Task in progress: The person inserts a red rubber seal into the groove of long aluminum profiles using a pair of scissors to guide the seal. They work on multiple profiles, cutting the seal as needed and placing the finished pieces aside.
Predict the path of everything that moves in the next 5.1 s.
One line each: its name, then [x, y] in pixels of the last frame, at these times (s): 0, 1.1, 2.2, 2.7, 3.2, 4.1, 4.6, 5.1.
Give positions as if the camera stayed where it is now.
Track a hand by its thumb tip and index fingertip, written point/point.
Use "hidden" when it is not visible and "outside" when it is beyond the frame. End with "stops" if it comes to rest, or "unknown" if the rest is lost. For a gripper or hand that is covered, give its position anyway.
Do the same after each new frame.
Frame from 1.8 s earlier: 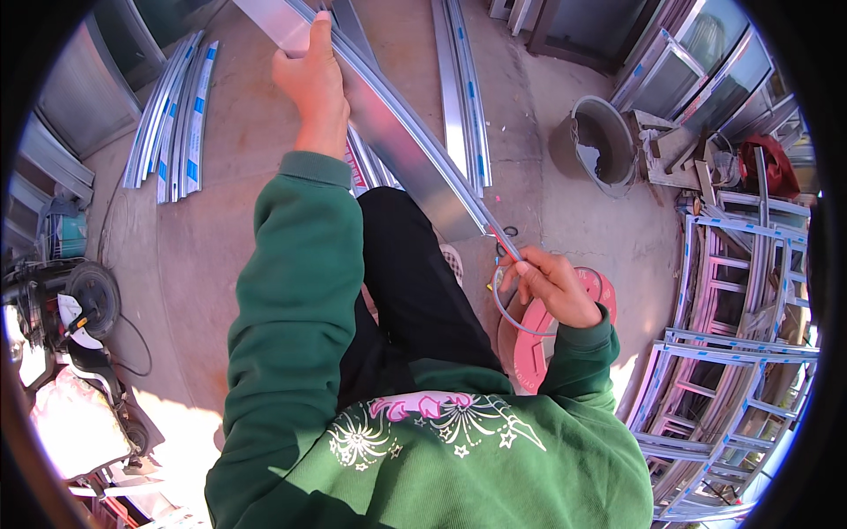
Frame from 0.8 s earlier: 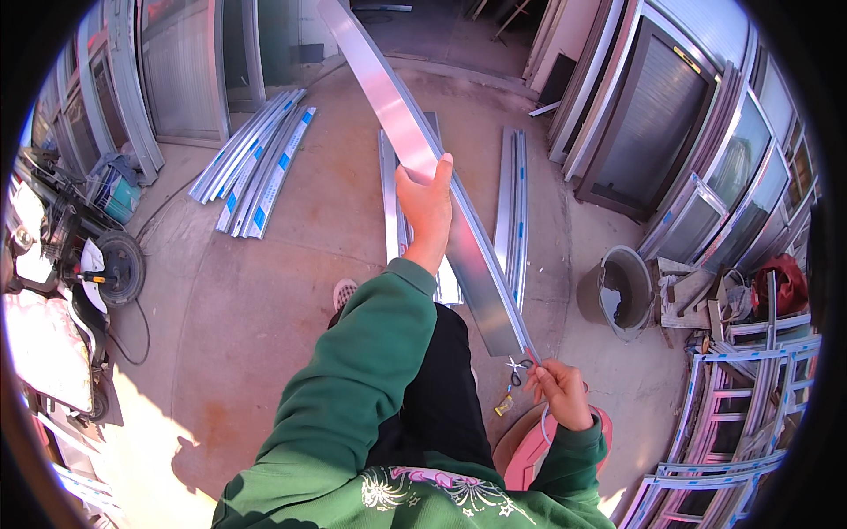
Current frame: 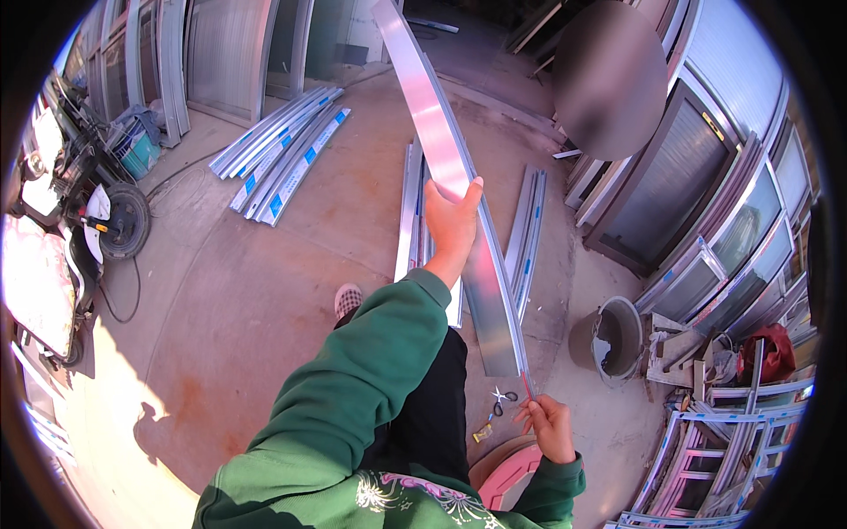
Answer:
long aluminum profile: [450, 172] [452, 177] [466, 177] [462, 178] [476, 211] [458, 225] [463, 231] [466, 238]
red and gray rubber seal strip: [529, 394] [526, 393] [522, 385] [524, 386] [582, 353] [576, 353] [568, 358] [572, 375]
black-handled scissors: [502, 399] [502, 399] [502, 399] [502, 399] [502, 399] [489, 402] [509, 385] [537, 381]
left hand: [479, 180]/[452, 182] [474, 179]/[452, 183] [491, 194]/[465, 192] [489, 191]/[464, 200] [477, 185]/[463, 180] [439, 178]/[431, 180] [463, 200]/[447, 194] [473, 216]/[458, 211]
right hand: [532, 402]/[521, 407] [530, 396]/[520, 395] [524, 387]/[514, 393] [526, 383]/[519, 385] [516, 413]/[515, 411] [492, 409]/[493, 409] [500, 386]/[497, 390] [523, 381]/[524, 376]

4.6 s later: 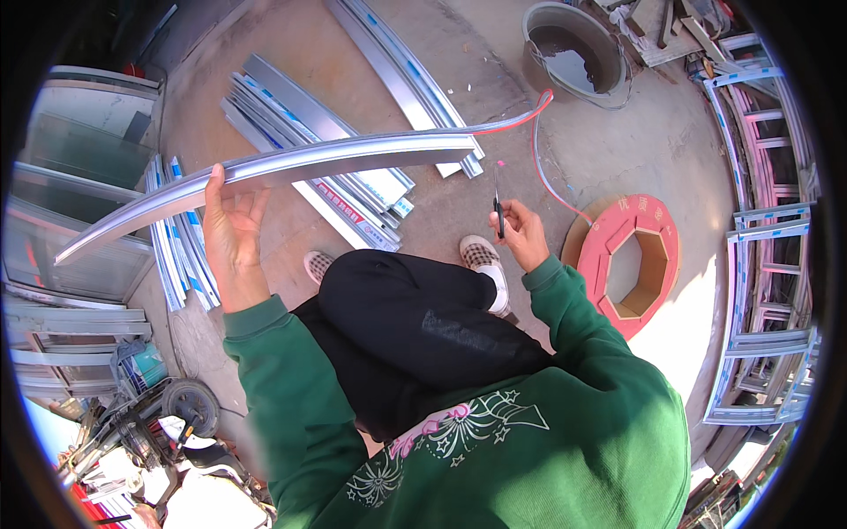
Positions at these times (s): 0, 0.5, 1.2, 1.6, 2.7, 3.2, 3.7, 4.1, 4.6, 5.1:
long aluminum profile: [265, 171] [277, 168] [280, 163] [283, 162] [337, 133] [329, 150] [340, 144] [346, 145] [340, 130] [349, 131]
red and gray rubber seal strip: [540, 116] [564, 129] [533, 178] [533, 178] [784, 286] [667, 120] [616, 100] [535, 80] [319, 54] [312, 87]
black-handled scissors: [499, 209] [506, 204] [482, 238] [443, 232] [443, 232] [443, 232] [443, 232] [443, 232] hidden hidden
left hand: [219, 170]/[221, 169] [244, 161]/[249, 158] [232, 155]/[249, 153] [236, 153]/[250, 153] [299, 112]/[304, 114] [286, 122]/[299, 124] [292, 114]/[302, 116] [310, 115]/[320, 116] [313, 106]/[325, 104] [306, 106]/[326, 99]
right hand: [492, 217]/[496, 218] [492, 216]/[493, 201] [484, 247]/[489, 240] [508, 197]/[509, 187] unknown

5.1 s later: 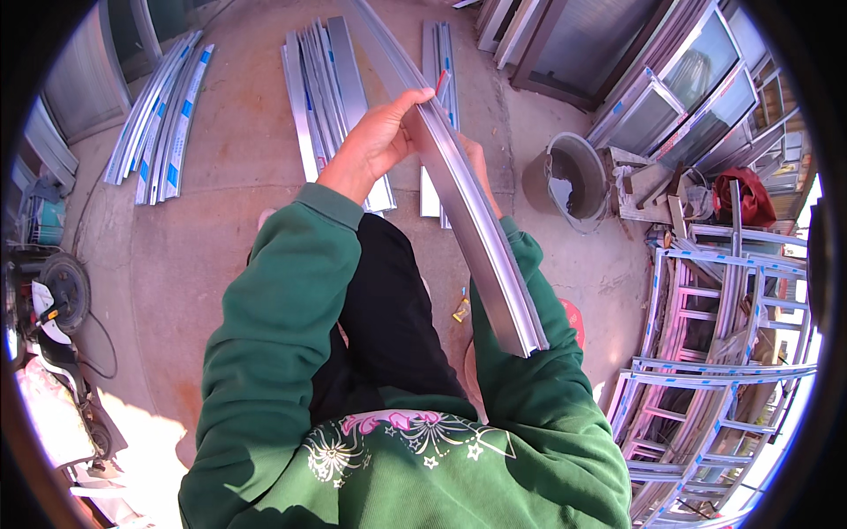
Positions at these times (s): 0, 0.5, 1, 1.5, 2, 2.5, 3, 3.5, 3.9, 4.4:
long aluminum profile: [430, 130] [354, 107] [348, 104] [347, 103] [347, 105] [351, 111] [348, 109] [340, 89] [329, 84] [331, 84]
red and gray rubber seal strip: [441, 83] [506, 252] [482, 294] [484, 294] [481, 294] [480, 299] [482, 293] [479, 304] stops
left hand: [425, 90]/[429, 97] [359, 58]/[349, 70] [347, 54]/[332, 62] [346, 54]/[331, 62] [348, 55]/[332, 62] [357, 58]/[345, 64] [359, 59]/[345, 66] [348, 46]/[332, 63] [328, 42]/[328, 59] [329, 44]/[330, 59]
right hand: [431, 148]/[427, 151] [493, 280]/[487, 256] [486, 320]/[488, 304] [488, 322]/[490, 305] [489, 322]/[491, 305] [491, 320]/[482, 312] [491, 312]/[492, 308] [491, 319]/[479, 324] [484, 312]/[476, 315] [485, 322]/[474, 327]

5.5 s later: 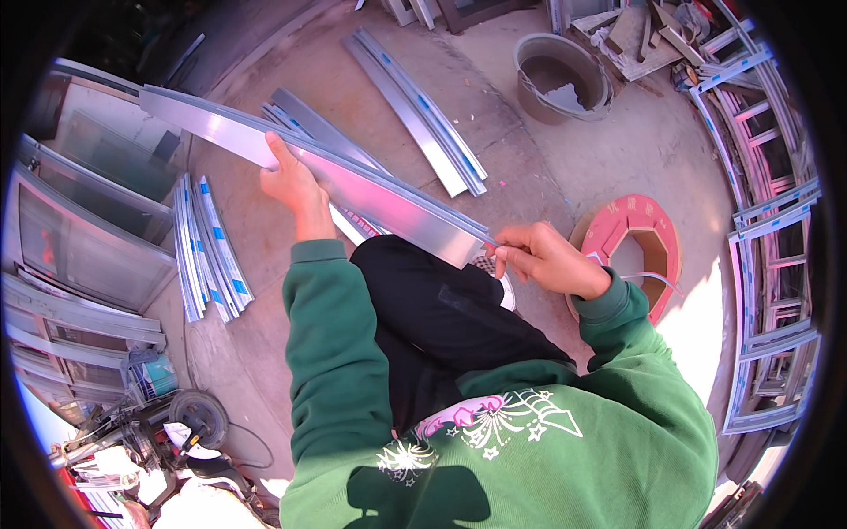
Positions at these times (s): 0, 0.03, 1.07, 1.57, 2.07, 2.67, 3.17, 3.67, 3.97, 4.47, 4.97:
long aluminum profile: [294, 159] [292, 159] [299, 167] [289, 175] [293, 169] [290, 162] [299, 156] [287, 153] [280, 140] [277, 139] [270, 142]
red and gray rubber seal strip: [494, 246] [496, 247] [557, 249] [604, 212] [550, 133] [504, 232] [498, 252] [501, 252] [498, 247] [503, 248] [506, 251]
red cardboard seal spool: [627, 259] [627, 259] [627, 259] [628, 283] [671, 371] hidden hidden hidden hidden hidden hidden
left hand: [269, 134]/[280, 141] [268, 134]/[280, 141] [263, 130]/[273, 138] [238, 146]/[250, 151] [240, 144]/[254, 148] [258, 132]/[261, 136] [274, 118]/[273, 126] [276, 122]/[275, 137] [289, 120]/[288, 148] [295, 120]/[291, 145] [290, 122]/[288, 152]
right hand: [505, 253]/[502, 264] [510, 255]/[507, 266] [591, 251]/[596, 253] [770, 274]/[760, 263] unknown

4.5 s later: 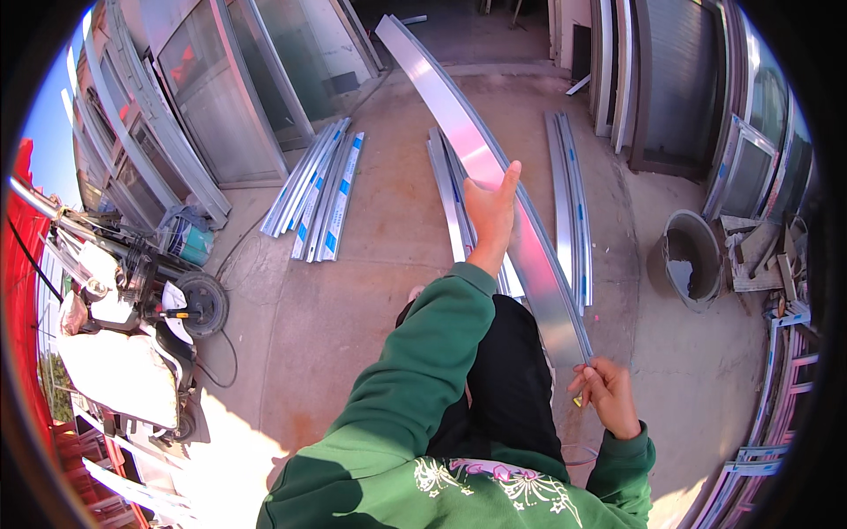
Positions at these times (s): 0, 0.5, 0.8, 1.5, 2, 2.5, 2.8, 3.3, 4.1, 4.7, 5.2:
long aluminum profile: [487, 165] [481, 161] [488, 165] [488, 166] [489, 165] [490, 179] [488, 184] [494, 188] [435, 167] [427, 162] [418, 170]
red and gray rubber seal strip: [588, 366] [585, 371] [584, 364] [585, 364] [586, 362] [597, 354] [679, 309] [664, 281] hidden hidden [635, 240]
black-handled scissors: [534, 337] [534, 337] [534, 337] [534, 337] [534, 337] [534, 337] [534, 337] [523, 339] hidden hidden [567, 337]
left hand: [515, 165]/[490, 177] [510, 163]/[485, 181] [514, 167]/[489, 182] [514, 168]/[489, 183] [517, 169]/[490, 185] [488, 160]/[476, 172] [460, 156]/[458, 161] [462, 173]/[457, 177] [492, 173]/[484, 180] [492, 170]/[482, 179] [463, 171]/[452, 177]
right hand: [590, 373]/[580, 381] [590, 378]/[580, 386] [587, 371]/[576, 379] [588, 371]/[578, 377] [584, 367]/[577, 375] [601, 353]/[604, 352] [607, 342]/[602, 343] [523, 343]/[528, 336] [533, 347]/[541, 344] [542, 345]/[551, 345] [570, 327]/[566, 336]

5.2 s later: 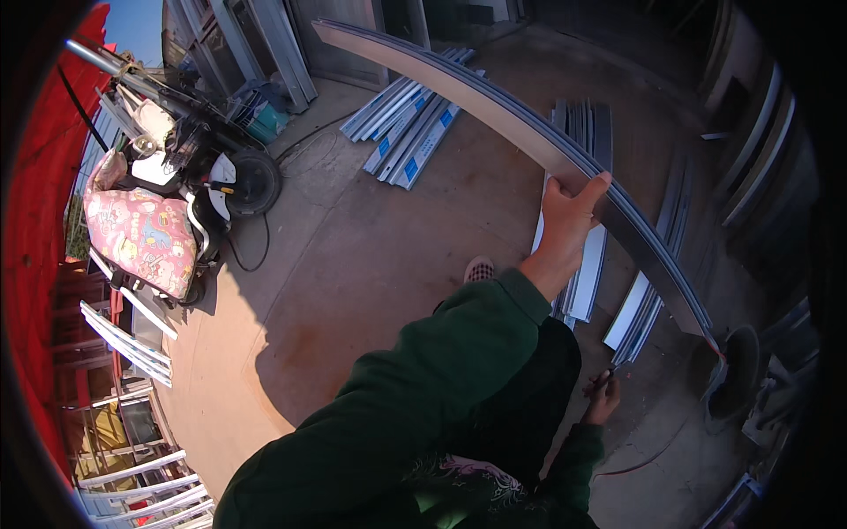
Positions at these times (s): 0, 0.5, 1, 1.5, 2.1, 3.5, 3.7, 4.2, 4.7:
long aluminum profile: [562, 156] [616, 205] [614, 209] [618, 204] [696, 230] [697, 351] stops
red and gray rubber seal strip: [720, 364] [703, 407] [613, 434] stops
black-handled scissors: [598, 385] [657, 371] [656, 379] [593, 411] hidden [541, 426] [541, 426] [552, 446] [596, 438]
left hand: [603, 178]/[584, 175] [584, 164]/[571, 161] [591, 170]/[573, 165] [606, 192]/[588, 182] [656, 285]/[644, 264] [655, 297]/[653, 287] [653, 290]/[650, 281] [514, 191]/[516, 189] [408, 367]/[407, 365]
right hand: [606, 376]/[597, 381] [651, 364]/[640, 361] [649, 373]/[637, 377] [589, 402]/[600, 400] [603, 346]/[629, 349] [542, 426]/[545, 430] [535, 422]/[542, 427] [549, 444]/[551, 445] [601, 434]/[599, 432]

